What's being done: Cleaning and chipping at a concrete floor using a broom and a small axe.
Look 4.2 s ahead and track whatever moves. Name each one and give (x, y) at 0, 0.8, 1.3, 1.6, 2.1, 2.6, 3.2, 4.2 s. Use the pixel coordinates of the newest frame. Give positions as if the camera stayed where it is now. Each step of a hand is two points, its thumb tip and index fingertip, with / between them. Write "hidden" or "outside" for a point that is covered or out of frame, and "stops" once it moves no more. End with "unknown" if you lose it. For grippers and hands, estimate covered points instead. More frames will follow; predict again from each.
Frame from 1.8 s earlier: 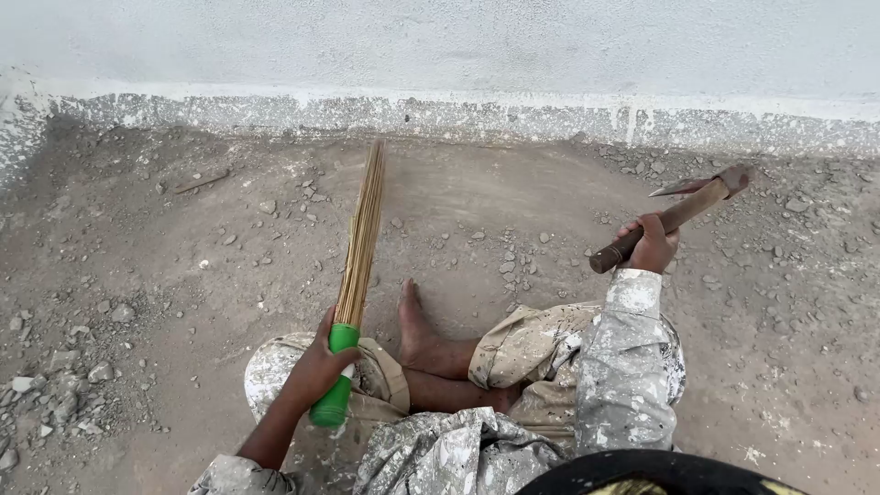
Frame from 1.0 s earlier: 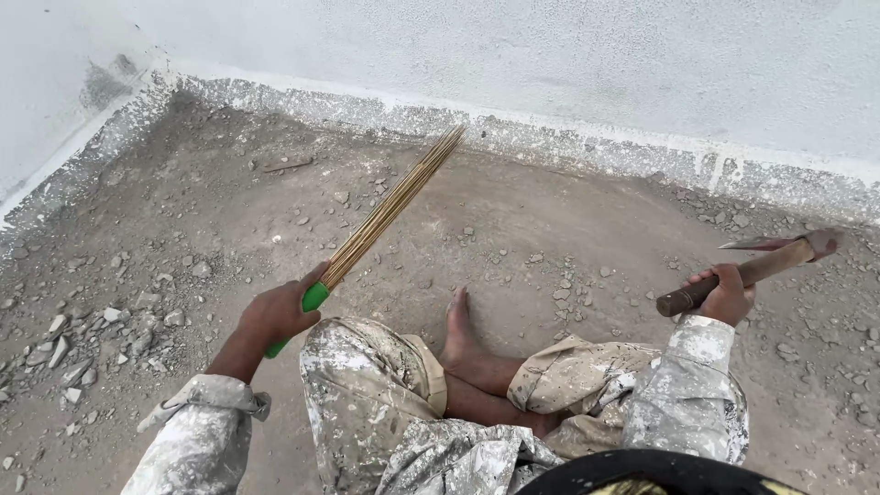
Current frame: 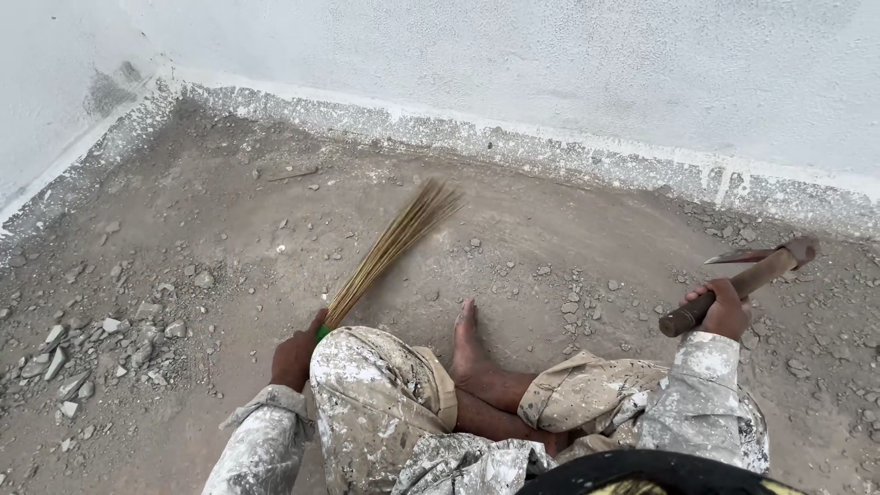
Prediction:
straw broom with green handle: (369, 272) (394, 303) (300, 295) (343, 328) (257, 337) (236, 379) (225, 399) (225, 414)
small axe with wooden handle: (749, 279) (743, 281) (734, 275) (743, 281) (735, 275) (719, 257) (713, 249) (727, 273)
left hand: (324, 344)/(321, 309) (321, 394)/(308, 379) (299, 388)/(267, 361) (302, 442)/(288, 405) (281, 416)/(245, 411) (273, 461)/(229, 458) (261, 477)/(227, 488) (262, 493)/outside
right hand: (716, 279)/(723, 279) (708, 284)/(713, 281) (702, 277)/(706, 276) (709, 284)/(714, 283) (701, 280)/(706, 277) (682, 275)/(694, 265) (667, 278)/(689, 256) (682, 286)/(721, 259)

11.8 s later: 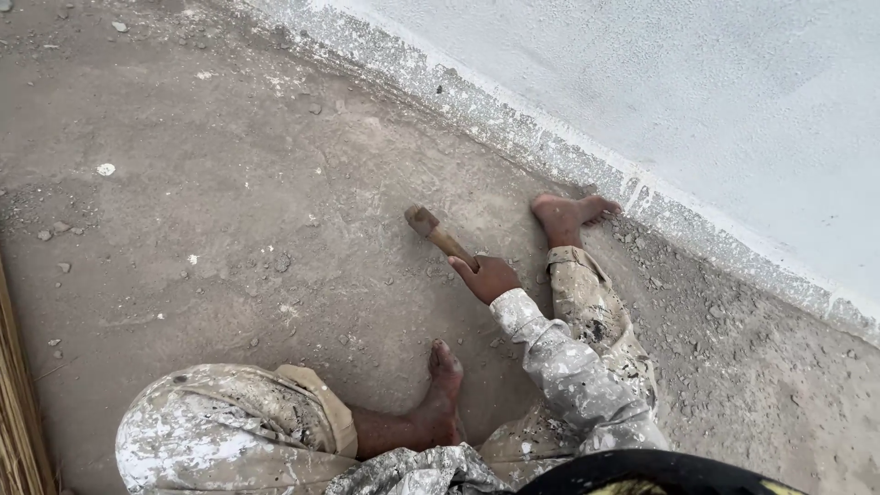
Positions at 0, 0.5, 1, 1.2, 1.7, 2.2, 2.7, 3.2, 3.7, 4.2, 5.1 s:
small axe with wooden handle: (445, 242) (454, 252) (449, 242) (475, 220) (444, 233) (447, 234) (435, 243) (425, 234) (428, 224) (448, 215) (425, 202)
right hand: (451, 261)/(472, 275) (451, 268)/(472, 280) (456, 263)/(473, 273) (477, 245)/(499, 270) (446, 256)/(468, 278) (449, 255)/(468, 285) (436, 259)/(457, 286) (432, 255)/(454, 268) (427, 244)/(445, 262) (445, 240)/(454, 252) (434, 227)/(452, 253)

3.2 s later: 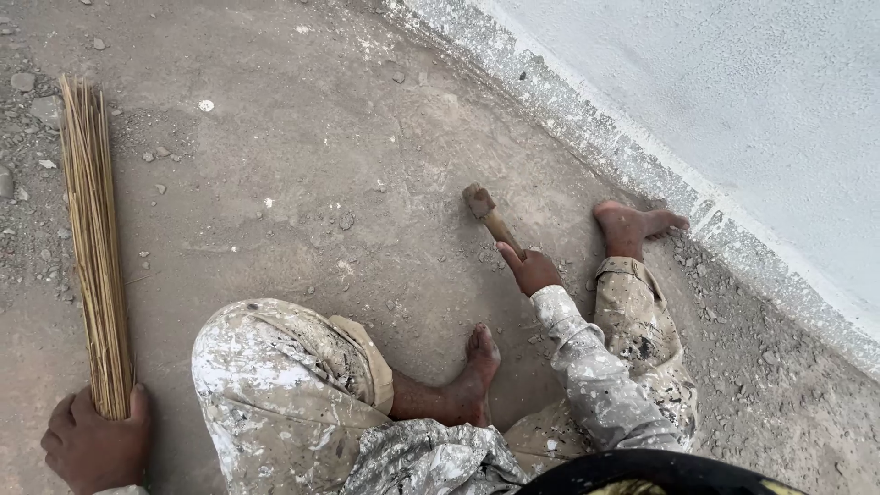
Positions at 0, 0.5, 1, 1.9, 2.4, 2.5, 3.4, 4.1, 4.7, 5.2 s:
small axe with wooden handle: (495, 224) (503, 215) (530, 210) (506, 193) (490, 189) (516, 174) (473, 208) (483, 185) (474, 193) (469, 195)
right hand: (499, 247)/(517, 263) (501, 235)/(512, 256) (525, 235)/(526, 247) (511, 219)/(521, 248) (500, 211)/(515, 249) (524, 208)/(527, 236) (482, 227)/(503, 254) (495, 207)/(507, 245) (485, 216)/(500, 251) (481, 215)/(504, 240)

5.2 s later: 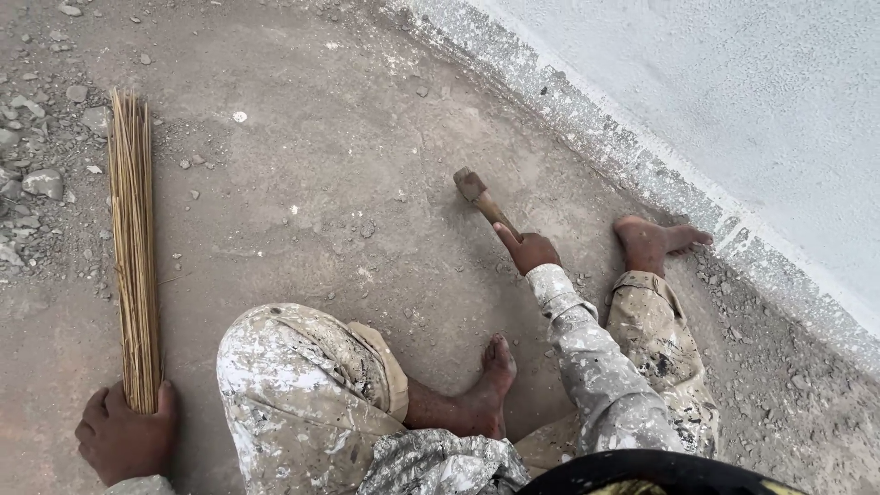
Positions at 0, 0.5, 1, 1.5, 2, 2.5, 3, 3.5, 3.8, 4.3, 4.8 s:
small axe with wooden handle: (487, 206) (493, 216) (592, 228) (581, 202) (518, 200) (494, 224) (499, 237) (523, 247) (529, 216) (509, 248) (505, 251)
right hand: (498, 226)/(521, 252) (507, 240)/(516, 267) (580, 267)/(556, 264) (574, 241)/(562, 267) (529, 240)/(530, 271) (504, 256)/(525, 274) (508, 263)/(525, 278) (528, 277)/(535, 282) (540, 254)/(544, 284) (523, 284)/(537, 309) (526, 278)/(528, 301)

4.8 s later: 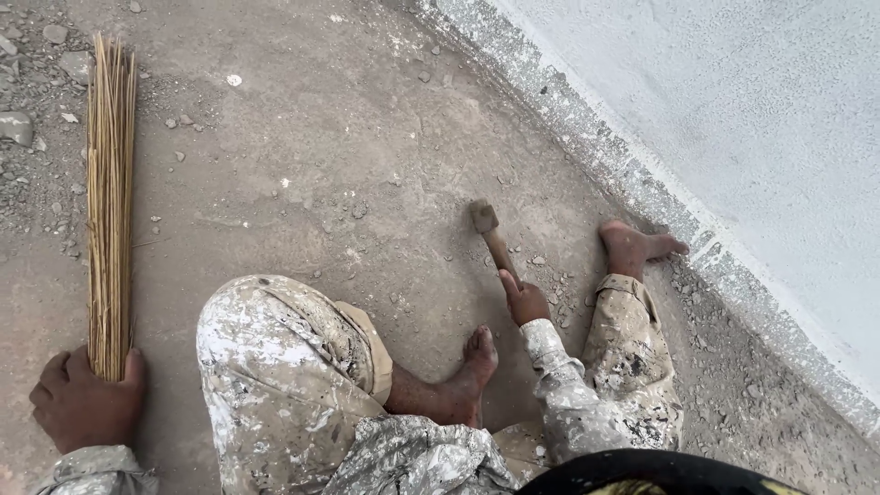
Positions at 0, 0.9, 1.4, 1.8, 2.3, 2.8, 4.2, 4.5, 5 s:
small axe with wooden handle: (495, 243) (544, 231) (497, 252) (578, 252) (586, 220) (533, 220) (561, 237) (499, 279) (524, 243)
right hand: (515, 272)/(513, 294) (541, 267)/(532, 298) (505, 283)/(509, 313) (551, 294)/(533, 288) (578, 285)/(544, 287) (542, 266)/(534, 297) (562, 292)/(538, 302) (511, 307)/(520, 326) (526, 292)/(510, 303)

